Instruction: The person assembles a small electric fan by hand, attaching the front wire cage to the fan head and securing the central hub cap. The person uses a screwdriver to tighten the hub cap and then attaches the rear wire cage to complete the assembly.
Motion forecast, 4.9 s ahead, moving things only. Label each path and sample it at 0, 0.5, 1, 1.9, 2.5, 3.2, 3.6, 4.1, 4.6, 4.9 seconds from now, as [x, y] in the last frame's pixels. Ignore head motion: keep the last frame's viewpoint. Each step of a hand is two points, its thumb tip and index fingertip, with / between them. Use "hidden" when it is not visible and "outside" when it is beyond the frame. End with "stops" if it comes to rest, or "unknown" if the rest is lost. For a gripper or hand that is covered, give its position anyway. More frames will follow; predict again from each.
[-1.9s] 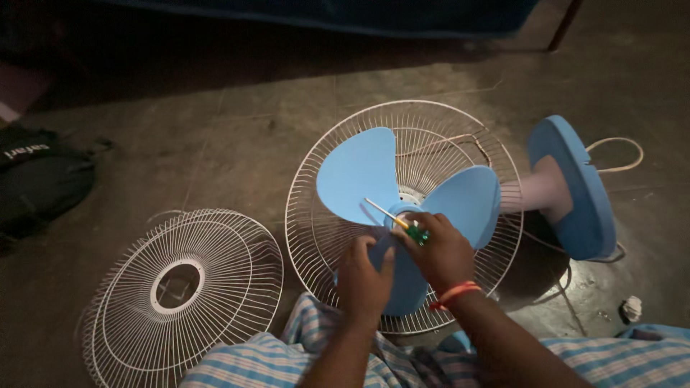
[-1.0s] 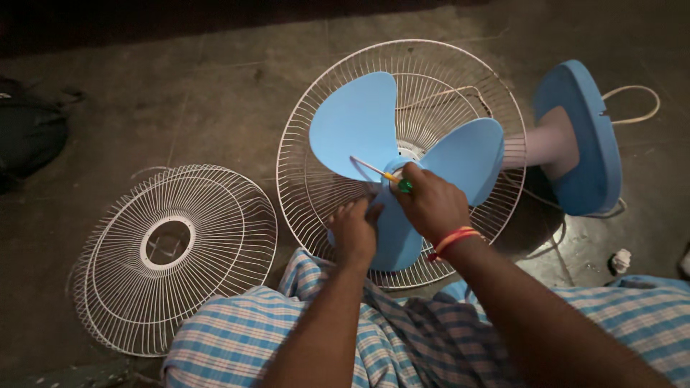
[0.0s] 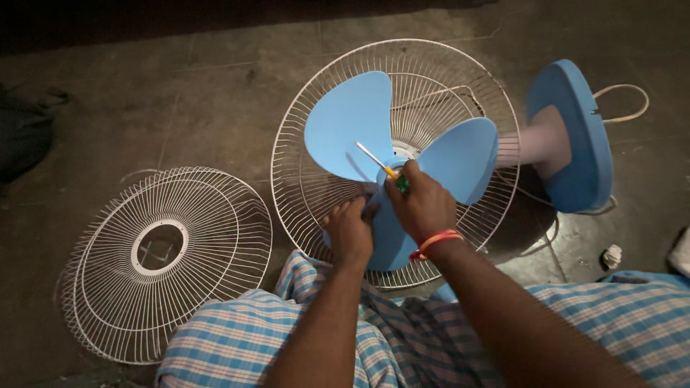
left hand: [371, 208]/[366, 203] [362, 213]/[361, 201] [399, 208]/[382, 197] [407, 214]/[389, 196] [407, 229]/[382, 193] [378, 208]/[376, 187] [376, 216]/[376, 194] [389, 204]/[380, 190] [384, 202]/[386, 191] [382, 204]/[384, 192]
right hand: [387, 180]/[404, 179] [386, 184]/[403, 178] [391, 185]/[406, 179] [395, 183]/[409, 175] [391, 181]/[404, 171] [387, 178]/[398, 166] [386, 192]/[395, 165] [387, 180]/[409, 161] [386, 177]/[399, 163] [386, 179]/[405, 168]

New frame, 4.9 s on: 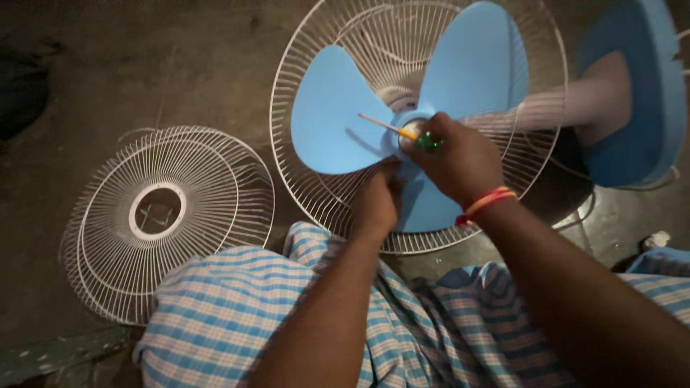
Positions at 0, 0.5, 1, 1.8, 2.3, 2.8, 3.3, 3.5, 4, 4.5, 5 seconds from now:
green-handled screwdriver: [406, 133] [402, 139] [409, 138] [400, 142] [408, 151] [403, 148] [396, 151] [393, 152] [405, 134] [462, 162] [472, 193]
left hand: [397, 178]/[400, 164] [397, 185]/[396, 171] [396, 184]/[393, 170] [399, 184]/[393, 173] [403, 179]/[390, 178] [402, 181]/[395, 169] [398, 183]/[393, 171] [396, 173]/[395, 184] [382, 181]/[389, 176] [349, 152]/[339, 159] [222, 201]/[180, 198]
right hand: [403, 149]/[426, 136] [403, 152]/[426, 139] [403, 153]/[425, 139] [411, 155]/[417, 133] [406, 162]/[423, 133] [411, 157]/[422, 135] [413, 158]/[420, 141] [413, 158]/[420, 138] [406, 148]/[421, 137] [460, 185]/[462, 183] [466, 225]/[466, 203]

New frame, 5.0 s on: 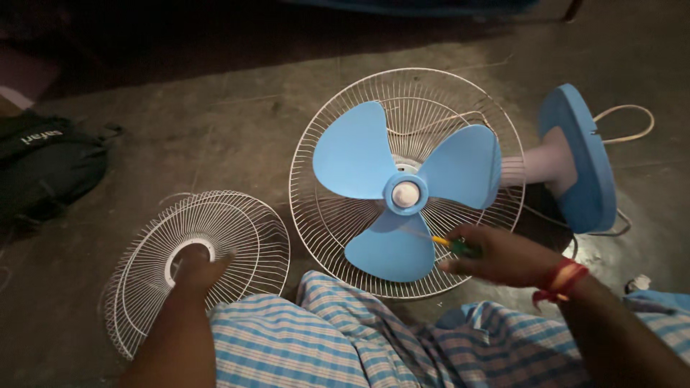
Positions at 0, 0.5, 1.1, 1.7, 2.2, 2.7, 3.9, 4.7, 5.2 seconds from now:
green-handled screwdriver: [441, 240] [449, 235] [555, 157] [560, 170] [545, 188] [542, 181] [561, 182] [460, 195] [433, 191]
white wire front grille: [193, 266] [154, 250] [226, 144] [401, 194] [405, 201] [408, 199] [413, 200] [409, 199] [407, 202]
left hand: [235, 252]/[199, 249] [223, 244]/[162, 235] [320, 202]/[255, 159] [430, 275]/[418, 219] [380, 213]/[359, 199] [295, 193]/[292, 203] [317, 196]/[289, 187] [325, 198]/[293, 195] [326, 198]/[295, 196]
right hand: [435, 267]/[439, 249] [448, 259]/[454, 240] [527, 166]/[527, 181] [529, 173]/[534, 182] [503, 193]/[516, 207] [516, 182]/[532, 187] [530, 178]/[540, 187] [478, 228]/[466, 210] [443, 209]/[450, 191]

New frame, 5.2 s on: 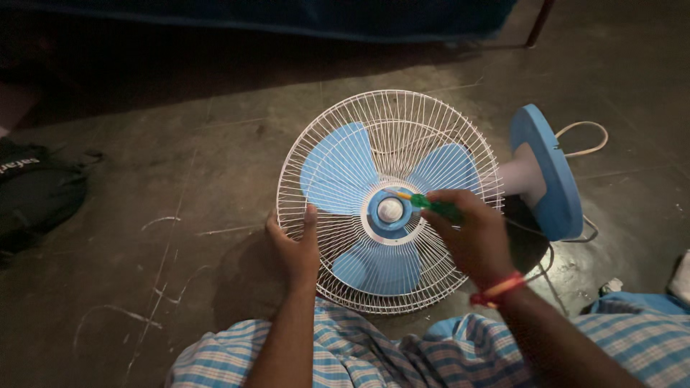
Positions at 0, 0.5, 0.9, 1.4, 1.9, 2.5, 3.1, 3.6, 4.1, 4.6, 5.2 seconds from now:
green-handled screwdriver: [415, 199] [377, 210] [403, 200] [394, 201] [395, 218] [424, 206] [376, 216] [381, 216] [381, 219] [385, 219] [387, 225]
white wire front grille: [390, 210] [392, 208] [397, 208] [395, 207] [394, 206] [393, 210] [395, 208] [396, 208] [394, 208] [401, 216] [402, 220]
left hand: [312, 209]/[283, 207] [313, 207]/[282, 207] [318, 207]/[286, 206] [315, 205]/[279, 204] [316, 204]/[279, 204] [316, 209]/[284, 207] [315, 207]/[280, 207] [316, 207]/[281, 205] [317, 207]/[281, 206] [321, 211]/[278, 206] [340, 214]/[284, 209]
right hand: [425, 216]/[431, 199] [389, 218]/[386, 210] [408, 213]/[415, 198] [396, 216]/[400, 201] [402, 225]/[404, 218] [411, 213]/[420, 215] [393, 219]/[392, 208] [395, 221]/[393, 208] [393, 221]/[391, 212] [402, 219]/[404, 214] [400, 224]/[398, 199]

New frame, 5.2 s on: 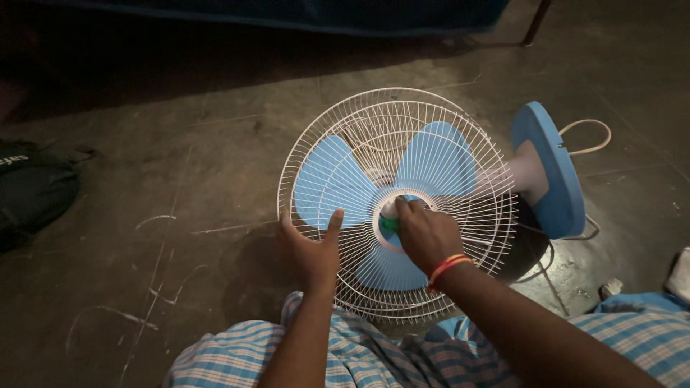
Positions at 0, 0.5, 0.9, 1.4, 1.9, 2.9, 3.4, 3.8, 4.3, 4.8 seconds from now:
green-handled screwdriver: [389, 224] [387, 217] [448, 212] [521, 186] [519, 179] [507, 191] stops
white wire front grille: [404, 219] [406, 218] [416, 223] [412, 222] [394, 207] stops
left hand: [342, 213]/[285, 208] [343, 213]/[290, 212] [344, 212]/[291, 210] [334, 207]/[297, 206] [316, 198]/[276, 192] [408, 222]/[395, 209] [398, 213]/[398, 219] [402, 212]/[403, 213] [400, 216]/[403, 216] [403, 222]/[406, 220]
right hand: [402, 223]/[400, 198] [399, 221]/[393, 210] [445, 209]/[442, 207] [494, 185]/[512, 201] [486, 175]/[502, 167] [487, 181]/[495, 204] stops

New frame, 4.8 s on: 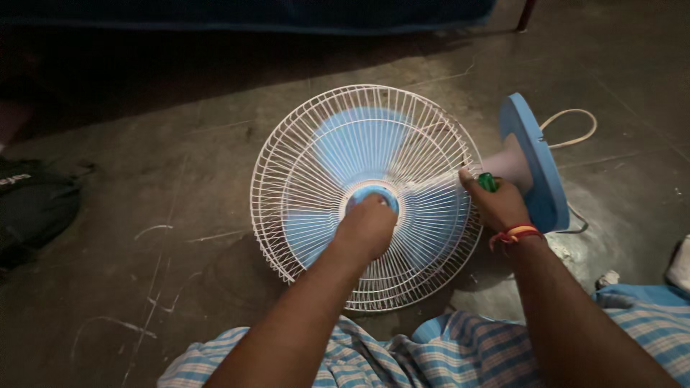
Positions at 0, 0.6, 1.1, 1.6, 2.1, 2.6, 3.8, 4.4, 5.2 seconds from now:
green-handled screwdriver: [486, 182] [485, 183] [486, 183] [485, 185] [485, 183] [484, 185] [203, 223] [240, 230] [237, 226]
left hand: [379, 224]/[383, 222] [389, 224]/[384, 219] [406, 231]/[390, 225] [404, 234]/[386, 225] [406, 228]/[379, 209] [408, 234]/[385, 212] [230, 214]/[235, 227] [258, 211]/[264, 241] [277, 213]/[260, 237]
right hand: [462, 176]/[473, 201] [461, 176]/[472, 202] [461, 174]/[473, 200] [460, 175]/[474, 203] [462, 175]/[473, 201] [461, 175]/[473, 201] [377, 209]/[381, 197] [360, 212]/[370, 208] [369, 216]/[373, 207]

